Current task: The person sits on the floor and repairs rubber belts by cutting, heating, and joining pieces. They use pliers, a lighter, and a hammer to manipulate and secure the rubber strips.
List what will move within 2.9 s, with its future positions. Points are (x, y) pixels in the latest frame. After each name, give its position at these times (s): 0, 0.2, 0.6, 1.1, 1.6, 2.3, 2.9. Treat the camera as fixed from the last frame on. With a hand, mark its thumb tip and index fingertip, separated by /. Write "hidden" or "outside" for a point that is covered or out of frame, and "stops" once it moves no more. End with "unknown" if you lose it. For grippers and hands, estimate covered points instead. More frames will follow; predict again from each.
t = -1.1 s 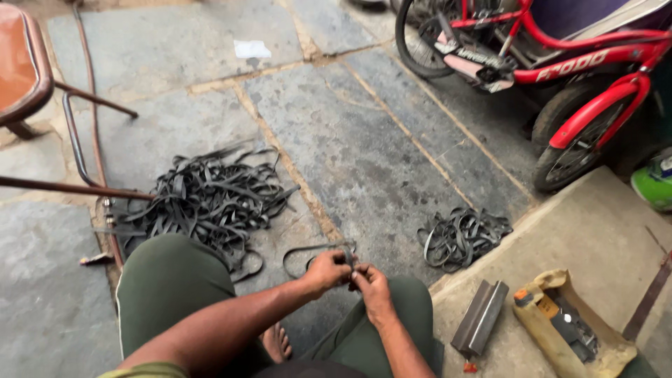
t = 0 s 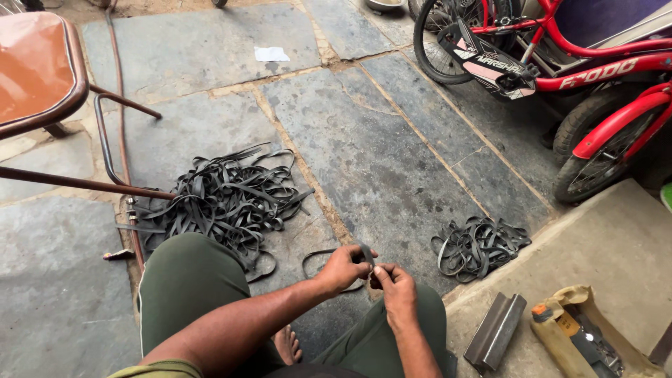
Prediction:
black rubber strip: (334, 256) (336, 257) (333, 259) (369, 273) (380, 265) (353, 254) (347, 253)
left hand: (371, 267)/(375, 256) (368, 268)/(371, 258) (367, 269)/(369, 261) (359, 268)/(365, 264) (386, 290)/(391, 283) (376, 288)/(371, 286) (382, 276)/(378, 274)
right hand: (377, 269)/(374, 269) (375, 269)/(372, 268) (374, 275)/(378, 273) (407, 313)/(411, 310) (399, 298)/(395, 298) (383, 292)/(387, 288) (386, 283)/(389, 274)

